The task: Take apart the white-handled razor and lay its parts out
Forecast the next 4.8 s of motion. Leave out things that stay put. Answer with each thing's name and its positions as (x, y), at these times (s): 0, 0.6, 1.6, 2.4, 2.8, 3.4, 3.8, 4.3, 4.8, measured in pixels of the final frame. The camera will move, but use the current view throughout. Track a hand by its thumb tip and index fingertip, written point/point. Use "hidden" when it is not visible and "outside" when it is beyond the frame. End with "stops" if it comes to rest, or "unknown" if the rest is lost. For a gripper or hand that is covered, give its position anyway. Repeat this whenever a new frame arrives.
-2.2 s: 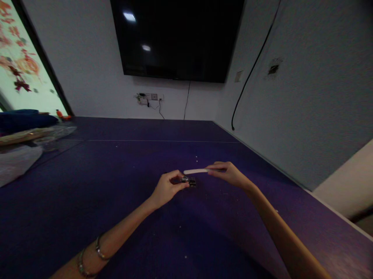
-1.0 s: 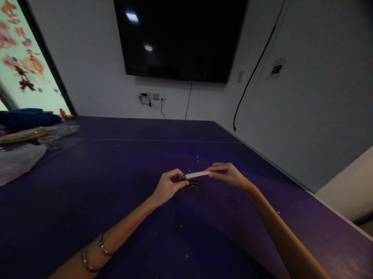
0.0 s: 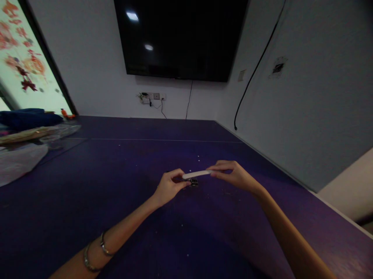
white and black razor handle: (182, 180) (184, 178) (183, 176) (183, 178) (181, 179) (184, 179) (183, 178) (179, 174) (176, 169)
cream toothbrush: (206, 172) (207, 170) (209, 171) (208, 173) (206, 174) (207, 173) (209, 173) (213, 155) (202, 161)
left hand: (191, 183)/(187, 182) (191, 182)/(185, 182) (190, 180)/(186, 180) (191, 182)/(188, 181) (191, 183)/(189, 182) (191, 182)/(189, 181) (190, 182)/(188, 180) (186, 175)/(183, 176) (181, 168)/(184, 171)
right hand: (211, 173)/(206, 170) (212, 172)/(207, 169) (213, 174)/(208, 171) (212, 175)/(206, 172) (212, 175)/(206, 172) (212, 174)/(206, 171) (213, 175)/(207, 172) (215, 160)/(211, 157) (201, 168)/(201, 166)

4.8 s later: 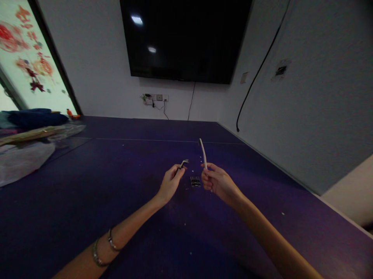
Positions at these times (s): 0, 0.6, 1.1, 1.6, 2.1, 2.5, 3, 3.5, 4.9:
white and black razor handle: (180, 168) (182, 166) (180, 166) (180, 166) (180, 167) (180, 167) (180, 168) (181, 168) (182, 179)
cream toothbrush: (205, 161) (198, 181) (195, 188) (193, 190) (194, 185) (195, 182) (195, 185) (193, 186) (209, 171)
left hand: (184, 168)/(186, 171) (183, 166)/(185, 173) (181, 166)/(185, 172) (181, 166)/(184, 172) (182, 166)/(184, 172) (181, 166)/(184, 172) (183, 166)/(185, 172) (182, 167)/(186, 172) (182, 172)/(185, 181)
right hand: (204, 168)/(204, 166) (198, 181)/(196, 189) (196, 186)/(192, 193) (194, 189)/(191, 195) (194, 186)/(191, 191) (195, 184)/(192, 189) (194, 187)/(191, 192) (193, 186)/(190, 191) (210, 164)/(218, 182)

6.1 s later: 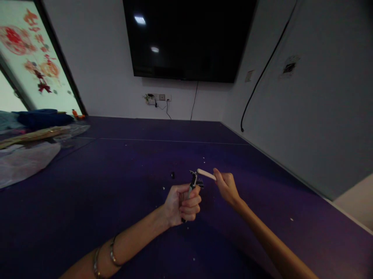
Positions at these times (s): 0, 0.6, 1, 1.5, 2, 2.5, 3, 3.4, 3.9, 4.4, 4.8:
white and black razor handle: (191, 190) (192, 190) (189, 181) (186, 176) stops
cream toothbrush: (214, 177) (214, 179) (214, 170) (214, 171) (213, 173) (209, 182) (212, 182) (214, 176) (211, 176) (211, 179) (214, 175)
left hand: (195, 187)/(189, 197) (197, 187)/(193, 198) (190, 173)/(195, 182) (192, 178)/(194, 178) (191, 178)/(193, 180) (192, 181)/(192, 184) stops
right hand: (214, 170)/(219, 185) (214, 170)/(220, 186) (216, 165)/(215, 179) (217, 175)/(210, 170) (217, 177)/(209, 171) (215, 183)/(205, 178) (217, 183)/(207, 179) (219, 180)/(209, 176) (217, 181)/(208, 176) (217, 182)/(207, 178) (220, 179)/(210, 174)

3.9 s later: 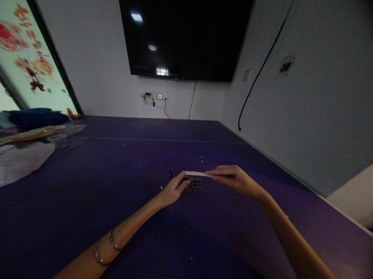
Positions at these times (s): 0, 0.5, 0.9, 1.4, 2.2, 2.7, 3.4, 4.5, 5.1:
white and black razor handle: (185, 178) (184, 179) (185, 177) (181, 171) (182, 171) (180, 168) (182, 170) (178, 179) (180, 185)
cream toothbrush: (209, 175) (209, 177) (211, 174) (197, 174) (189, 190) (184, 198) (190, 190) (199, 162) (196, 171)
left hand: (190, 181)/(192, 181) (191, 181)/(192, 182) (190, 179)/(190, 182) (187, 173)/(186, 177) (188, 174)/(186, 176) (186, 172)/(185, 174) (188, 174)/(187, 176) (184, 176)/(185, 176) (186, 182)/(186, 182)
right hand: (215, 180)/(205, 175) (214, 181)/(205, 176) (217, 177)/(208, 173) (198, 176)/(194, 184) (189, 191)/(185, 201) (185, 196)/(181, 206) (190, 189)/(186, 199) (198, 161)/(196, 167) (193, 167)/(198, 177)

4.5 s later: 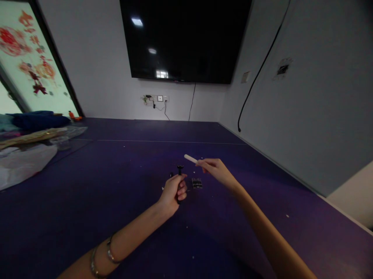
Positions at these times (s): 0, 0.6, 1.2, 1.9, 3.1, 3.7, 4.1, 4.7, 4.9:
white and black razor handle: (180, 180) (181, 185) (183, 187) (185, 190) (180, 181) (176, 173) (177, 173) stops
cream toothbrush: (200, 163) (197, 171) (197, 172) (195, 175) (206, 160) (195, 190) (191, 201) stops
left hand: (185, 176)/(186, 176) (187, 182)/(187, 182) (188, 182)/(188, 183) (190, 186)/(189, 186) (186, 178)/(186, 178) (182, 170)/(182, 170) (184, 171)/(183, 170) (185, 169)/(183, 171) (186, 171)/(185, 173)
right hand: (199, 161)/(196, 168) (194, 168)/(199, 177) (192, 169)/(197, 179) (191, 171)/(197, 180) (202, 164)/(200, 164) (192, 180)/(195, 185) (188, 191)/(190, 190) (202, 179)/(199, 179) (199, 182)/(196, 181)

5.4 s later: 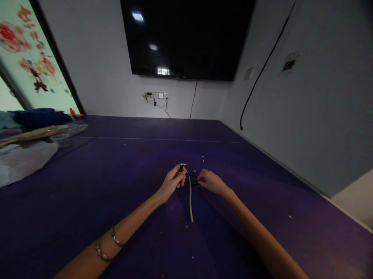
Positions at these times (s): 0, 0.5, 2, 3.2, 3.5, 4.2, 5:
white and black razor handle: (180, 171) (179, 170) (190, 179) (191, 179) (191, 179) (180, 170) (186, 172)
black razor cartridge: (196, 180) (197, 177) (191, 168) (192, 168) (192, 168) (176, 154) (184, 159)
left hand: (186, 172)/(187, 173) (186, 171)/(185, 172) (195, 183)/(193, 181) (196, 184)/(193, 181) (196, 184)/(194, 181) (187, 169)/(183, 167) (178, 158)/(178, 169)
right hand: (200, 182)/(197, 182) (201, 178)/(195, 179) (200, 169)/(191, 161) (201, 169)/(193, 167) (201, 169)/(194, 169) (193, 174)/(192, 178) (186, 181)/(189, 190)

